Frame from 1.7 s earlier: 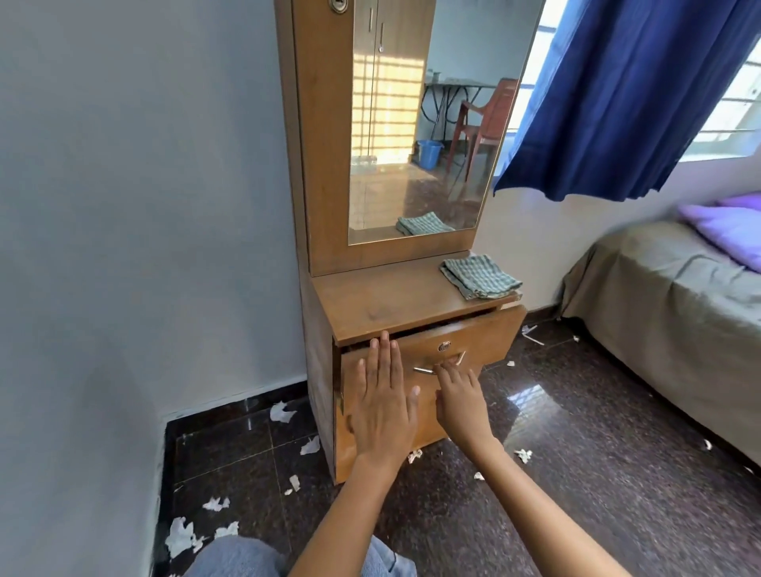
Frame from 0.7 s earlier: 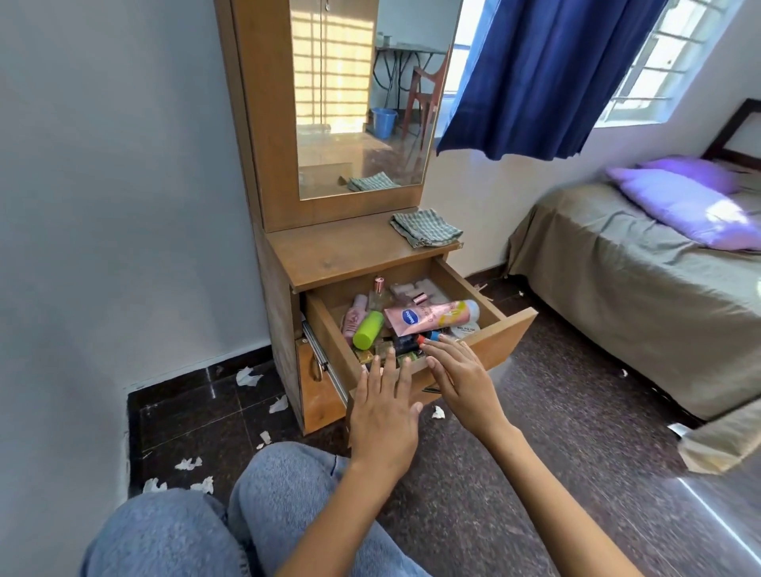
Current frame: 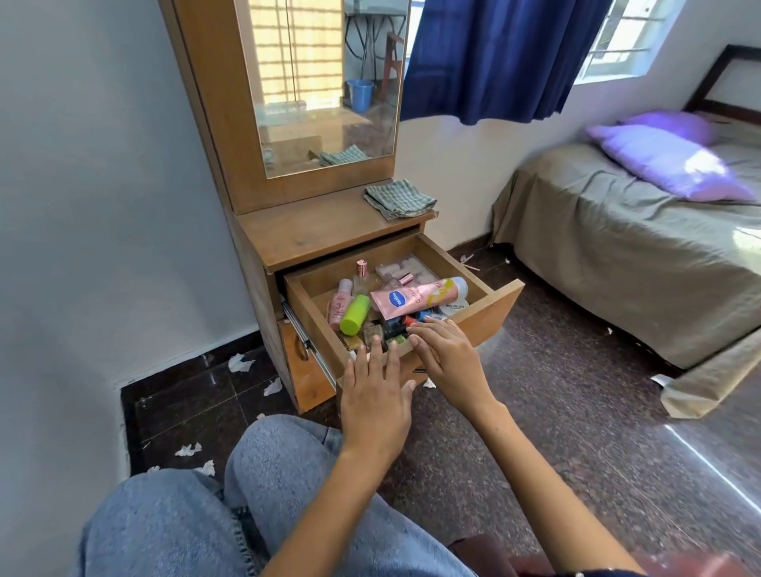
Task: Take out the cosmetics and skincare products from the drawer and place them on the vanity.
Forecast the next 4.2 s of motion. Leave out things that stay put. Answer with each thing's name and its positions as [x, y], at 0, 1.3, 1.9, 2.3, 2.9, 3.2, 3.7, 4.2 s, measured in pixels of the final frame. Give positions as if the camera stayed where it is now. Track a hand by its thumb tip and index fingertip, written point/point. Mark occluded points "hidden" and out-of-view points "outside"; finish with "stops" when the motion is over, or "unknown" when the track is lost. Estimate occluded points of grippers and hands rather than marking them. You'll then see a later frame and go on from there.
lime green bottle: [354, 315] [343, 281] [305, 208] [282, 198] [281, 182] stops
clear perfume bottle with pink cap: [361, 277] [361, 277] [361, 277] [361, 277] [361, 277] [360, 276] [302, 231] [272, 212]
left hand: [411, 378]/[391, 341] [358, 284]/[343, 273] [325, 223]/[309, 211] [298, 207]/[280, 198] [363, 283]/[349, 255] [368, 288]/[363, 275] [312, 234]/[297, 221] [282, 216]/[266, 199]
right hand: [413, 334]/[409, 331] [360, 308]/[344, 285] [357, 293]/[354, 279] [353, 295]/[349, 287] [377, 284]/[375, 279] [377, 283]/[375, 280] [360, 291]/[358, 286] [356, 296]/[352, 291]

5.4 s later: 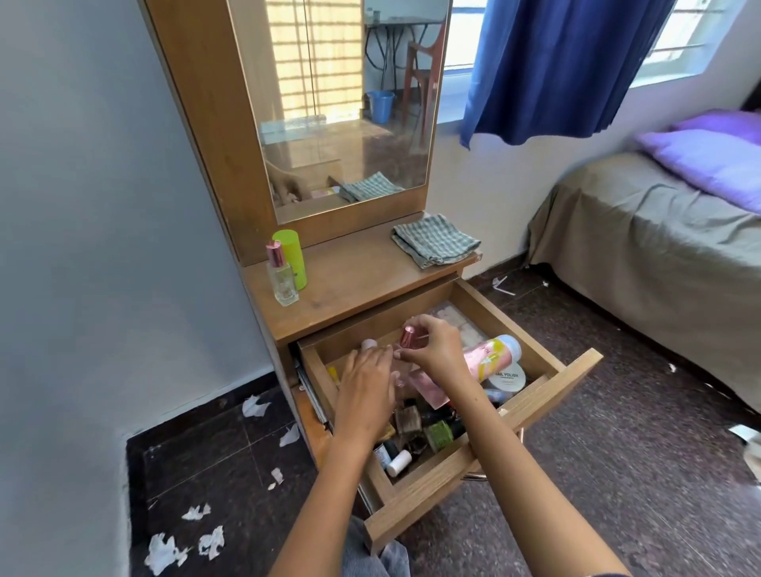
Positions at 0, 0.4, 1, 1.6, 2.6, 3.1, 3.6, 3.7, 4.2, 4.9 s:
pink perfume bottle with metallic cap: [407, 343] [379, 342] [294, 296] [296, 282] stops
pink bottle with pale cap: [369, 349] [369, 349] [369, 349] [369, 349] [373, 315] [329, 262] [324, 260] stops
left hand: [395, 369]/[393, 338] [387, 350]/[377, 327] [305, 298]/[286, 290] [328, 308]/[298, 298] [369, 331]/[358, 319] [351, 353]/[321, 323] [332, 359]/[321, 329] [332, 362]/[322, 330] [324, 363]/[320, 321] [321, 359]/[318, 310]
right hand: [395, 356]/[405, 333] [378, 350]/[388, 314] [386, 321]/[386, 339] [380, 328]/[383, 344] [362, 332]/[374, 328] [329, 275]/[343, 264] [328, 285]/[339, 262] [330, 287]/[339, 264] [345, 296]/[347, 277] [347, 368]/[365, 364]

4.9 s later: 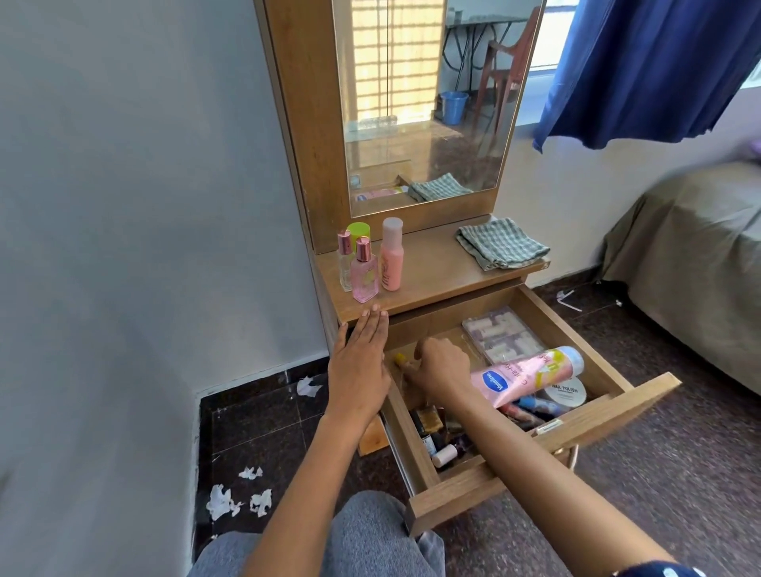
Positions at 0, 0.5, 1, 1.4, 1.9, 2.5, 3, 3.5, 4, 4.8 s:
yellow and pink lip balm: [403, 363] [407, 323] [364, 296] [353, 285] stops
pale blue nail polish with black cap: [427, 443] [427, 443] [427, 443] [427, 443] [427, 443] [433, 435] [421, 366] [404, 293] [382, 284] [383, 285]
left hand: [380, 345]/[382, 299] [410, 335]/[398, 309] [370, 304]/[360, 296] [360, 298]/[350, 285] [396, 372]/[395, 355] [397, 384]/[397, 370] [434, 377]/[420, 350] [402, 334]/[388, 310] [396, 354]/[382, 315] [435, 402]/[451, 403]
right hand: [401, 358]/[418, 357] [401, 329]/[419, 299] [416, 310]/[413, 313] [418, 309]/[416, 318] [423, 388]/[409, 378] [434, 445]/[419, 421] [418, 365]/[421, 345] [397, 293]/[401, 285] [378, 288]/[390, 278] [456, 365]/[450, 354]

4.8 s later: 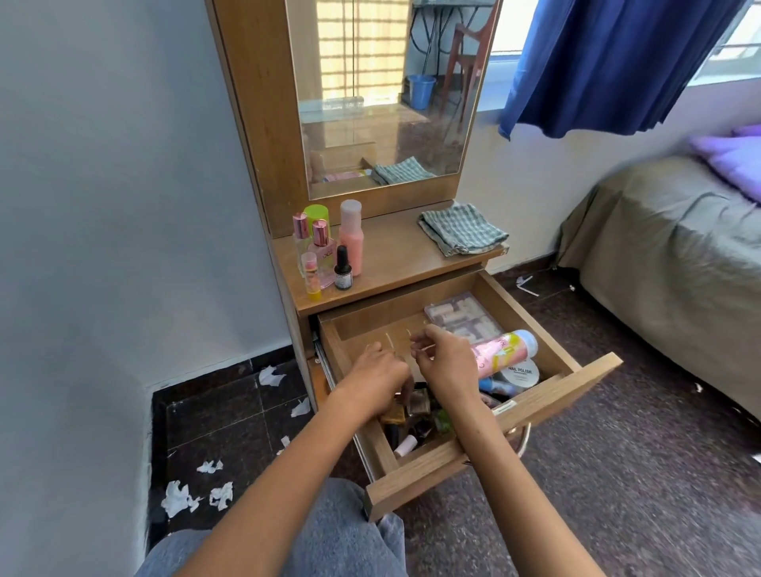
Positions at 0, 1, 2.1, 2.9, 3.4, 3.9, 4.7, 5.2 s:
mustard yellow nail polish with black cap: [392, 415] [401, 393] [391, 287] [365, 260] stops
lipstick with clear cap: [390, 366] [390, 366] [390, 366] [390, 366] [399, 350] [359, 292] [331, 279] [336, 278]
left hand: [396, 388]/[411, 389] [401, 369]/[410, 368] [363, 307]/[370, 291] [363, 333]/[350, 284] [368, 345]/[353, 290] [367, 340]/[344, 289] [348, 334]/[331, 291] [367, 338]/[348, 296]
right hand: [416, 350]/[411, 340] [424, 343]/[417, 332] [376, 307]/[397, 281] [382, 292]/[387, 286] [415, 343]/[408, 341] [363, 303]/[369, 287] [331, 287]/[340, 284] [395, 341]/[397, 336]

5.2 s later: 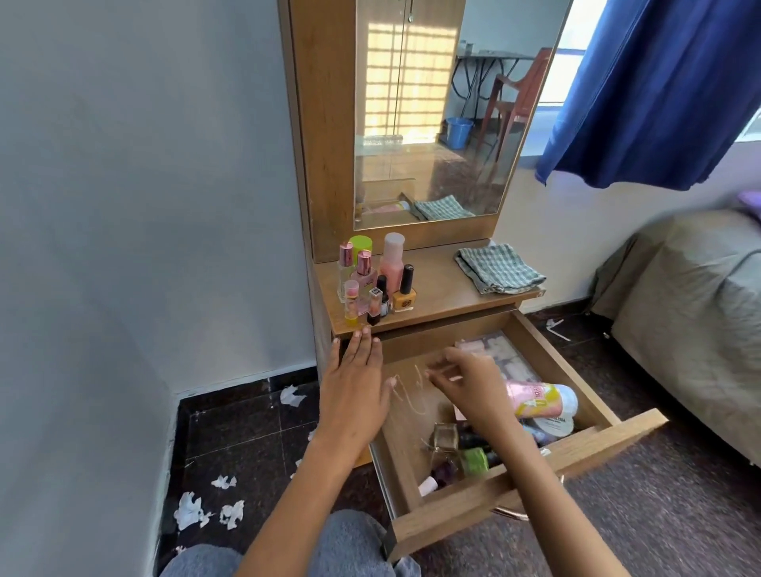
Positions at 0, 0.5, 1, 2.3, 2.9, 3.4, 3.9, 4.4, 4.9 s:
dark purple nail polish with white cap: [438, 478] [430, 428] [422, 377] [423, 282] stops
beige glitter nail polish with black cap: [449, 437] [449, 437] [449, 437] [449, 437] [443, 436] [451, 321] [418, 300] [413, 294] [412, 294]
left hand: [400, 369]/[385, 326] [423, 440]/[427, 436] [425, 360]/[420, 353] [413, 354]/[407, 311] [409, 355]/[408, 312] [407, 357]/[409, 310] [410, 358]/[407, 311] [410, 359]/[407, 312] [488, 425]/[484, 378]
right hand: [426, 374]/[429, 370] [449, 386]/[448, 380] [439, 396]/[427, 374] [422, 320]/[437, 303] [444, 420]/[437, 407] [432, 329]/[445, 318] [405, 306]/[434, 289] [397, 307]/[428, 287] [488, 367]/[489, 364]

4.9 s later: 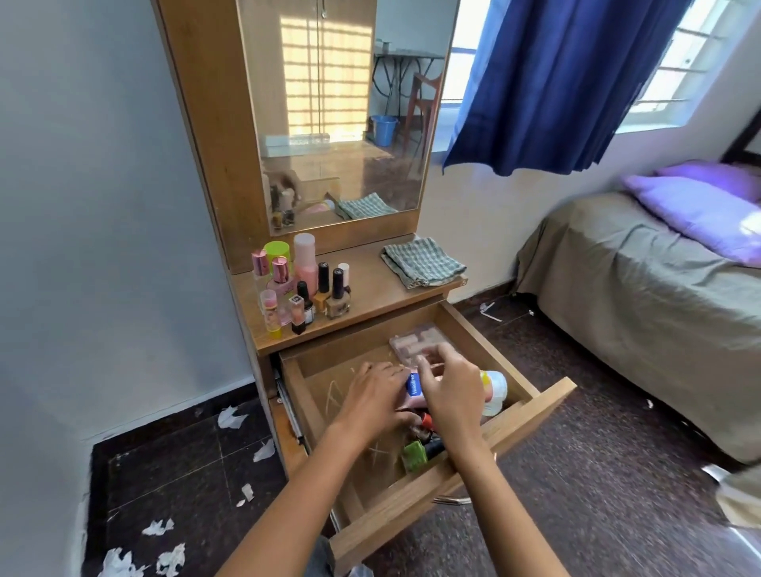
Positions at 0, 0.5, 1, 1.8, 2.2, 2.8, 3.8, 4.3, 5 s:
pink Vaseline lotion tube: [442, 388] [430, 383] [350, 379] [300, 401] [329, 375] [196, 304] [235, 231] stops
left hand: [424, 417]/[417, 371] [428, 411]/[405, 379] [366, 425]/[309, 385] [314, 371]/[302, 353] [329, 382]/[291, 323] [238, 346]/[210, 323] [240, 273]/[221, 254] [373, 381]/[376, 370] [412, 407]/[409, 398]
right hand: [419, 361]/[420, 358] [421, 351]/[423, 346] [363, 380]/[379, 374] [346, 415]/[339, 367] [338, 408]/[353, 370] [337, 361]/[334, 350] [341, 368]/[338, 368] [416, 372]/[414, 368] [430, 372]/[427, 369]

